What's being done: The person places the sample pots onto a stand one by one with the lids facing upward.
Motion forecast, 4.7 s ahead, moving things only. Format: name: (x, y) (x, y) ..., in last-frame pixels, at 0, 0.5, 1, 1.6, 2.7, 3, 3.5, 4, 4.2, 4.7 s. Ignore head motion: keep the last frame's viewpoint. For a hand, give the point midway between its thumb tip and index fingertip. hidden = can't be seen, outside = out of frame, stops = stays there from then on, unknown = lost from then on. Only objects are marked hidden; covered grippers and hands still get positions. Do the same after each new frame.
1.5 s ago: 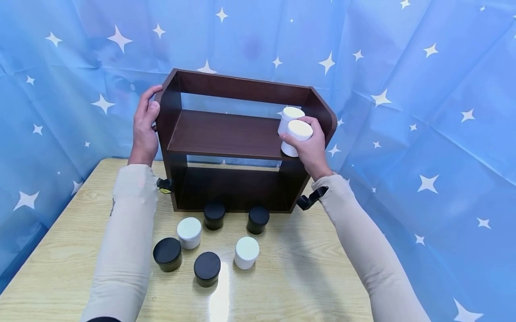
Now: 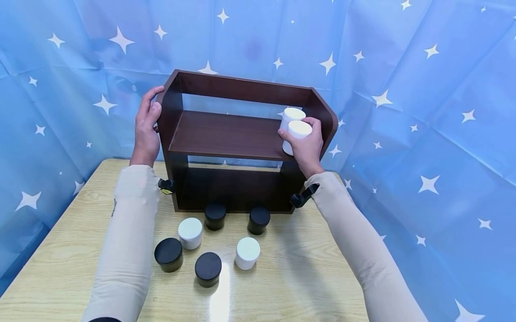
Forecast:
right hand: (299, 124) (299, 124) (299, 126) (303, 116) (308, 112) (306, 116) (290, 148) (276, 171) (273, 177) (268, 189)

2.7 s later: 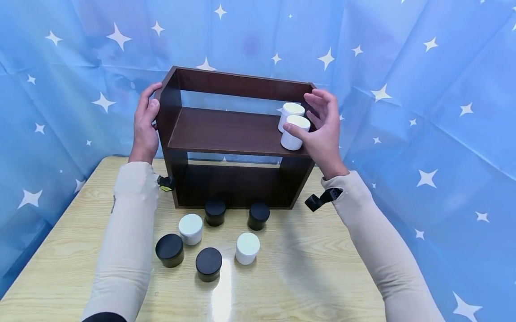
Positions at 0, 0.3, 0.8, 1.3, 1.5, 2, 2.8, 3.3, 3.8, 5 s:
right hand: (305, 107) (303, 112) (288, 143) (275, 167) (272, 173) (267, 184) (259, 194) (260, 197) (258, 202) (256, 209)

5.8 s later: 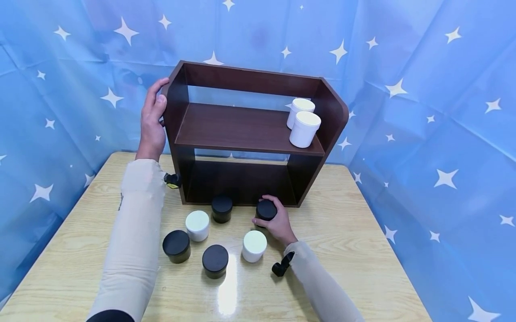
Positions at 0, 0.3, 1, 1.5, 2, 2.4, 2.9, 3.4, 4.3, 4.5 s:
black sample pot: (265, 214) (266, 213) (268, 208) (269, 205) (271, 201) (272, 199) (273, 197) (274, 189) (278, 156) (277, 150)
right hand: (264, 209) (265, 208) (266, 203) (267, 199) (268, 196) (269, 194) (268, 194) (269, 186) (273, 151) (272, 144)

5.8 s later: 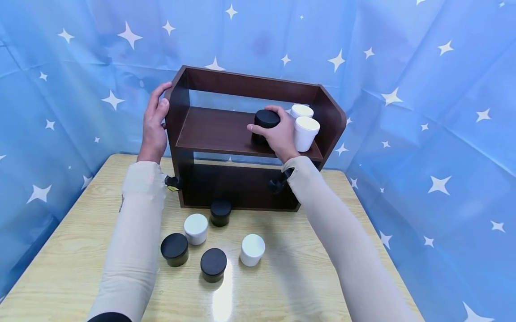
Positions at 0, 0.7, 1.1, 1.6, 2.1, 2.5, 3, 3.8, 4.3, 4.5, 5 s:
right hand: (263, 115) (269, 109) (271, 108) (273, 107) (273, 103) (271, 98) (271, 87) (279, 95) (264, 134) (262, 149) (266, 183)

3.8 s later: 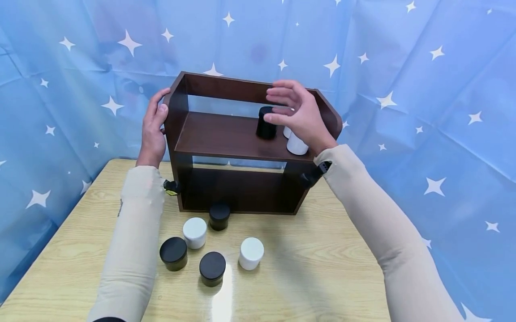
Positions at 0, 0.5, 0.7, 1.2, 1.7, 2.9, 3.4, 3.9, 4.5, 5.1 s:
right hand: (275, 99) (260, 137) (259, 152) (263, 185) (254, 216) (247, 251) (249, 256) (249, 256) (249, 255) (250, 251)

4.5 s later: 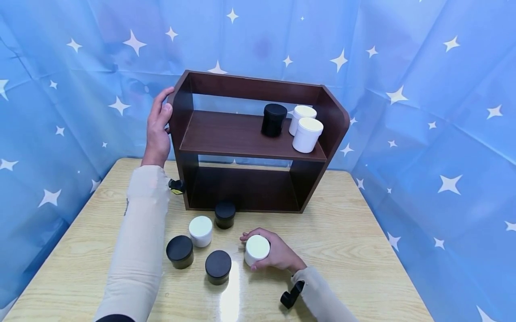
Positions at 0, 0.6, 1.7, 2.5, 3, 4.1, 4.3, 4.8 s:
white sample pot: (257, 250) (257, 248) (262, 232) (271, 201) (277, 180) (274, 146) (274, 142) (274, 138)
right hand: (254, 254) (255, 250) (260, 232) (268, 197) (275, 176) (275, 137) (276, 132) (277, 126)

